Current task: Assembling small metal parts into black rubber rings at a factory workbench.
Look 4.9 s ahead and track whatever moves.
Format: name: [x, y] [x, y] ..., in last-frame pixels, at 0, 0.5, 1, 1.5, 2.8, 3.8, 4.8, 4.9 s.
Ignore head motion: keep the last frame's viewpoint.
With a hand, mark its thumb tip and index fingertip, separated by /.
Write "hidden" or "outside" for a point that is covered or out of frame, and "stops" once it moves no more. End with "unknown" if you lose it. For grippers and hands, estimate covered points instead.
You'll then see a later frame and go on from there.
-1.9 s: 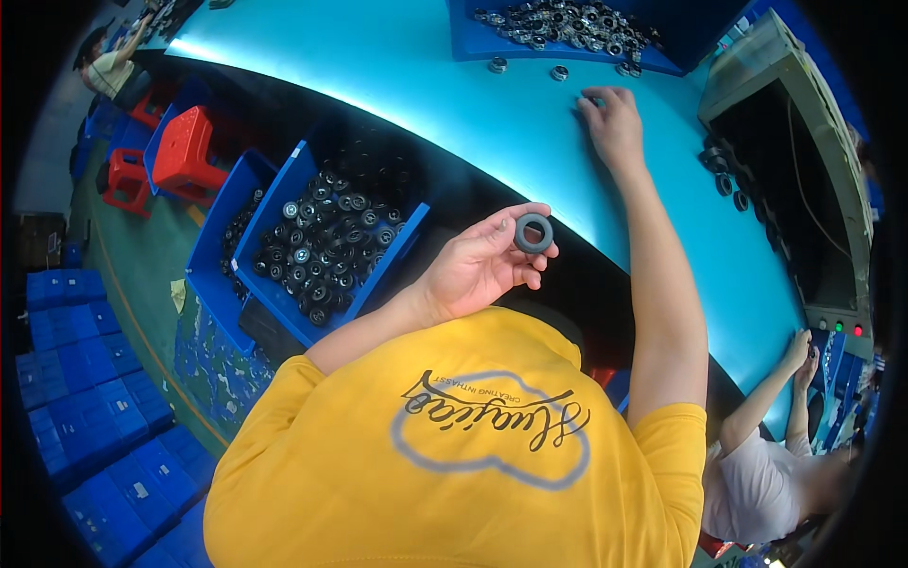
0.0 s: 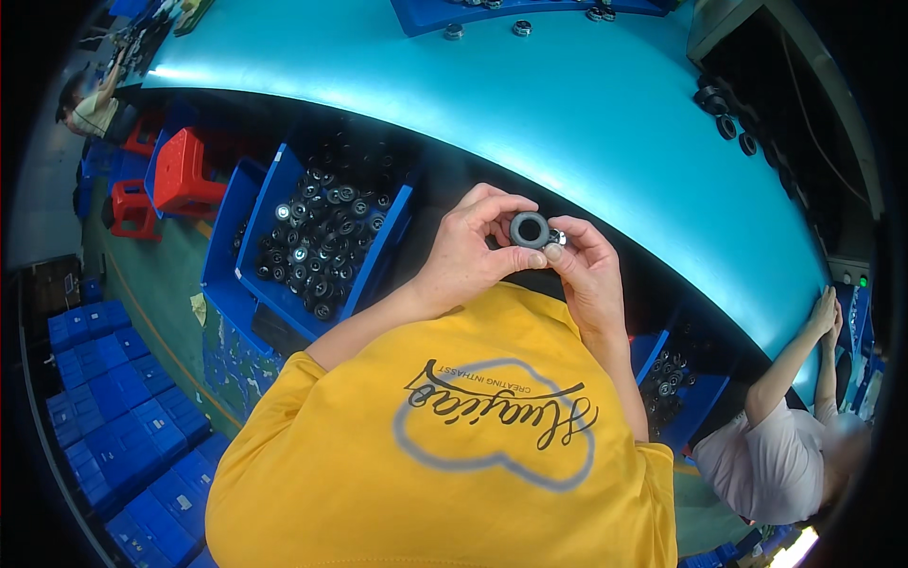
shiny metal insert: [556, 237] [557, 237] [566, 235] [571, 236] [534, 247] [527, 242] stops
left hand: [539, 264]/[535, 212] [539, 268]/[534, 217] [521, 230]/[541, 210] [507, 218]/[546, 214] [541, 251]/[553, 232] [532, 244]/[541, 229] [529, 239]/[538, 225] [528, 238]/[538, 224]
right hand: [547, 250]/[551, 224] [548, 251]/[551, 223] [556, 249]/[569, 219] [562, 254]/[575, 223] [543, 254]/[535, 236] [537, 250]/[530, 234] [531, 256]/[528, 232] [530, 255]/[527, 231]

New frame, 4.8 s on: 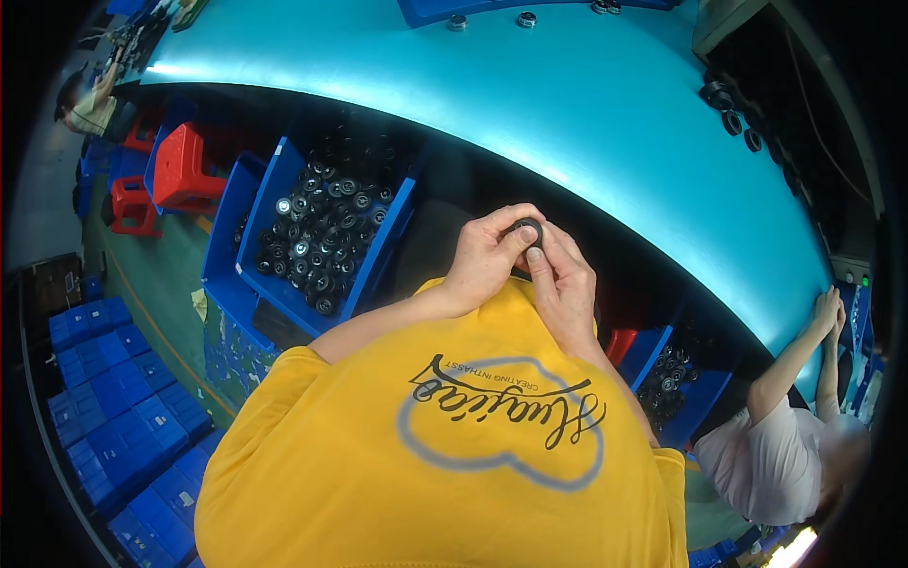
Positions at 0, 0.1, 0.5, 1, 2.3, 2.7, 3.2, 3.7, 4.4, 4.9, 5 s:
black rubber ring: [526, 231] [525, 229] [546, 236] [544, 249] [538, 248] [542, 246] [521, 230] [526, 231] [447, 201] hidden hidden
shiny metal insert: [528, 236] [531, 236] [546, 239] hidden hidden hidden [521, 230] [527, 230] [448, 200] hidden hidden
left hand: [534, 233]/[543, 219] [532, 231]/[543, 217] [539, 257]/[558, 219] [535, 270]/[560, 228] [535, 268]/[557, 231] [537, 261]/[558, 227] [531, 257]/[537, 216] [534, 258]/[543, 214] [445, 221]/[445, 180] [395, 198]/[394, 165] [450, 206]/[456, 173]
right hand: [536, 250]/[533, 226] [535, 248]/[532, 224] [544, 242]/[542, 224] [537, 244]/[538, 236] [539, 247]/[545, 238] [539, 248]/[544, 237] [552, 233]/[535, 225] [541, 238]/[532, 224] [613, 209]/[612, 197] [721, 127]/[743, 128] [715, 131]/[735, 128]

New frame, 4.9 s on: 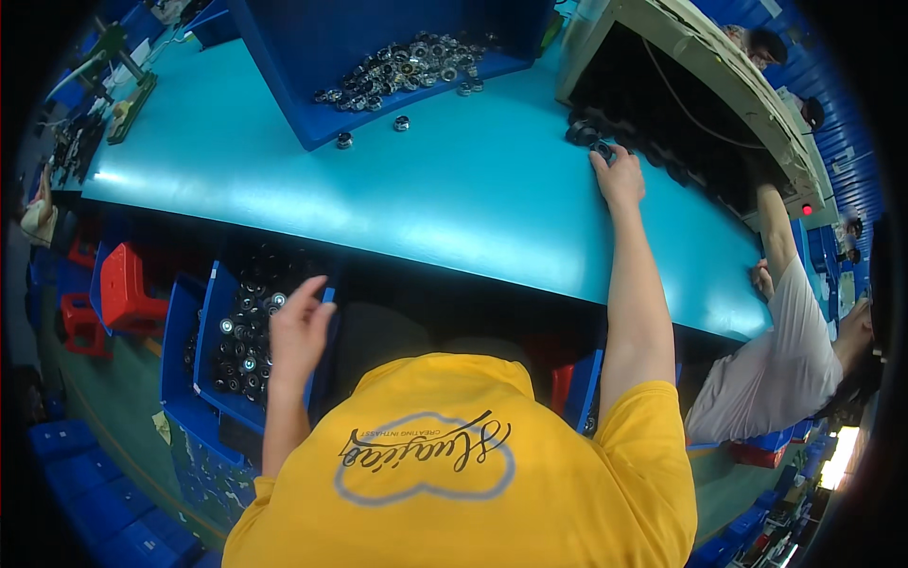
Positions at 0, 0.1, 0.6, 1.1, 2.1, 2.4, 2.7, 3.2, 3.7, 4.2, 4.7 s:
black rubber ring: [603, 151] [601, 159] [422, 273] [391, 283] [423, 297] [434, 303] stops
shiny metal insert: [402, 124] [402, 124] [402, 124] [402, 124] [479, 276] [468, 297] [462, 301] stops
left hand: [320, 308]/[313, 280] [363, 307]/[363, 278] [389, 255]/[437, 248] [357, 267]/[406, 261] [411, 294]/[431, 271] [453, 327]/[444, 282] [452, 328]/[444, 281] stops
right hand: [593, 160]/[616, 152] [586, 167]/[606, 156] [433, 295]/[428, 252] [402, 141]/[403, 112] [475, 289]/[476, 259] [466, 314]/[465, 282] [459, 317]/[457, 287] stops

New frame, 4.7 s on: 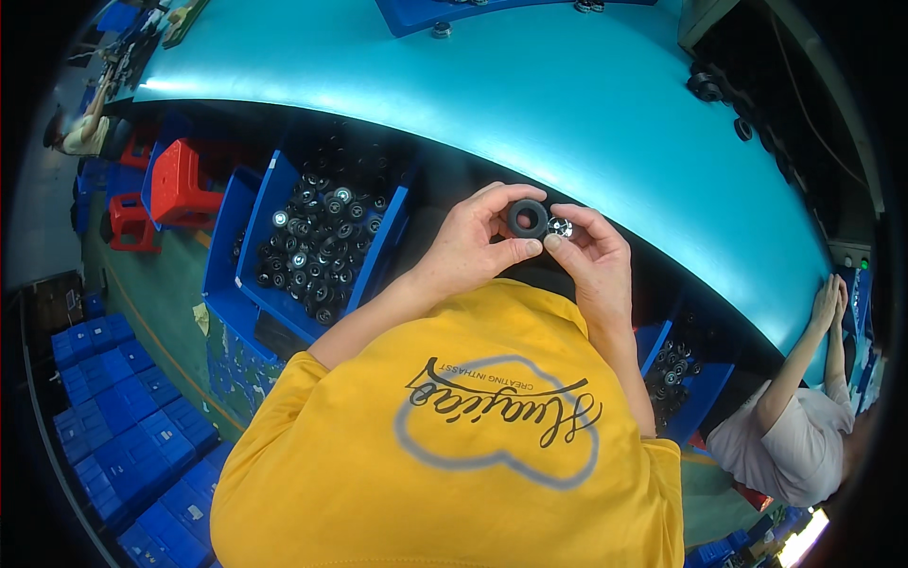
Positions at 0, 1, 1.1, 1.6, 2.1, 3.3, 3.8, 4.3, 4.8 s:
black rubber ring: [528, 219] [522, 214] [523, 215] [531, 219] [535, 223] [534, 239] [543, 239] [549, 250] [547, 256]
shiny metal insert: [560, 227] [571, 227] [570, 228] [563, 234] [549, 232] [533, 242] [543, 243] [549, 254] hidden
left hand: [537, 249]/[542, 200] [487, 185]/[550, 209] [489, 187]/[551, 212] [497, 192]/[550, 213] [514, 208]/[553, 213] [537, 241]/[552, 223] [543, 260]/[555, 214] [538, 275]/[557, 229] [533, 285]/[551, 243]
right hand: [547, 244]/[552, 212] [572, 234]/[571, 215] [570, 233]/[569, 213] [555, 251]/[564, 224] [541, 251]/[557, 222] [533, 255]/[538, 231] [548, 243]/[534, 228] [545, 250]/[539, 235] [541, 257]/[535, 245]

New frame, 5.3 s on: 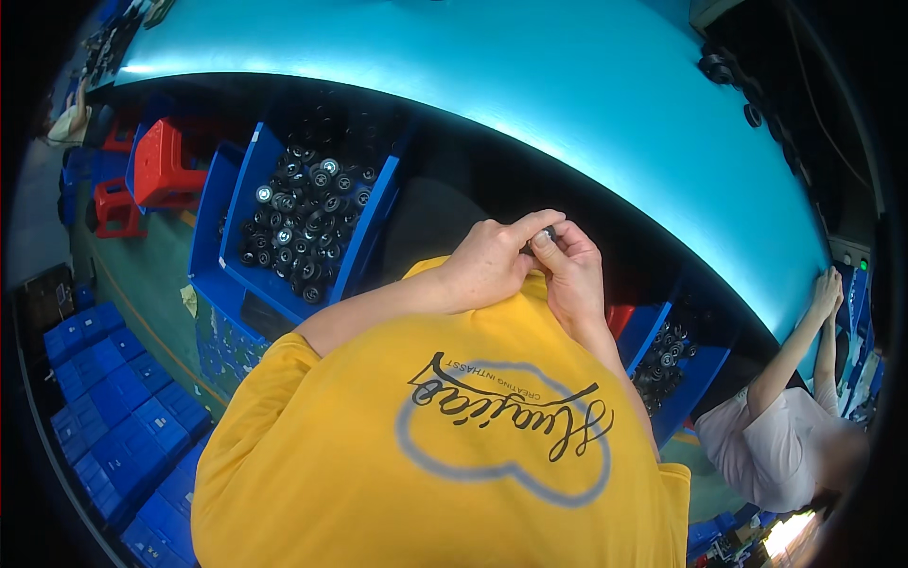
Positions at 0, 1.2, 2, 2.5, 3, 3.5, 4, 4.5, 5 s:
black rubber ring: [545, 236] [532, 235] [532, 242] [533, 252] [533, 251] [538, 244] [525, 247] [534, 245] [532, 242]
shiny metal insert: hidden [534, 235] [530, 241] [535, 254] [538, 252] [533, 249] [528, 246] [537, 245] [532, 238]
left hand: [533, 257]/[555, 215] [543, 257]/[554, 220] [535, 257]/[551, 231] [525, 275]/[546, 221] [528, 269]/[544, 223] [519, 268]/[533, 225] [521, 267]/[533, 224] [541, 273]/[552, 218] [528, 264]/[539, 223]

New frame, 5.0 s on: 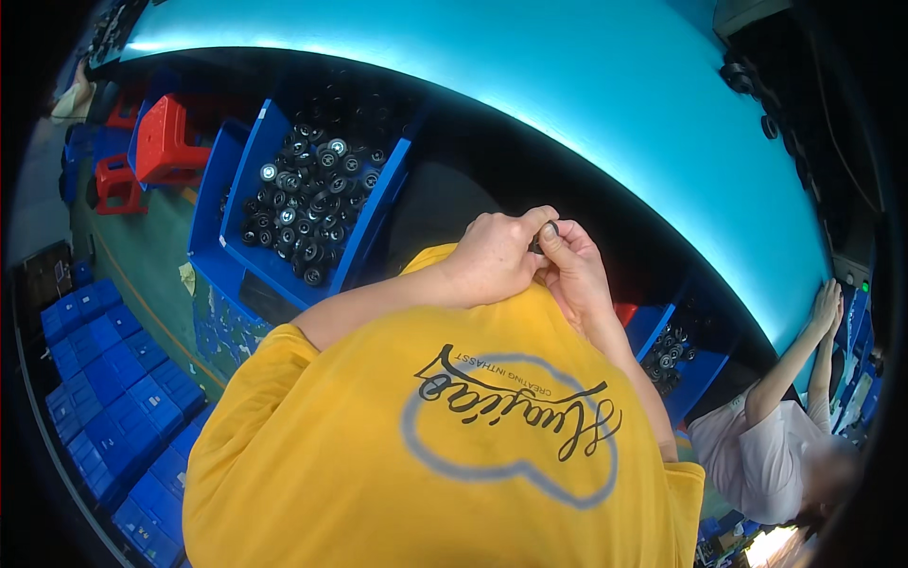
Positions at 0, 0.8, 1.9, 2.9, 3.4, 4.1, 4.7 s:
black rubber ring: [545, 234] [538, 220] [542, 224] [535, 239] [535, 228] [525, 209] hidden
shiny metal insert: [546, 231] [538, 220] [545, 224] [540, 226] [538, 227] [527, 209] hidden
left hand: [540, 257]/[553, 215] [549, 252]/[555, 201] [537, 235]/[556, 213] [532, 260]/[555, 224] [535, 256]/[554, 215] [522, 234]/[529, 190] [399, 173]/[400, 143]
right hand: [545, 227]/[546, 228] [550, 223]/[546, 213] [550, 227]/[547, 215] [536, 235]/[536, 225] [560, 228]/[542, 219] [552, 227]/[540, 213] [733, 92]/[756, 91]

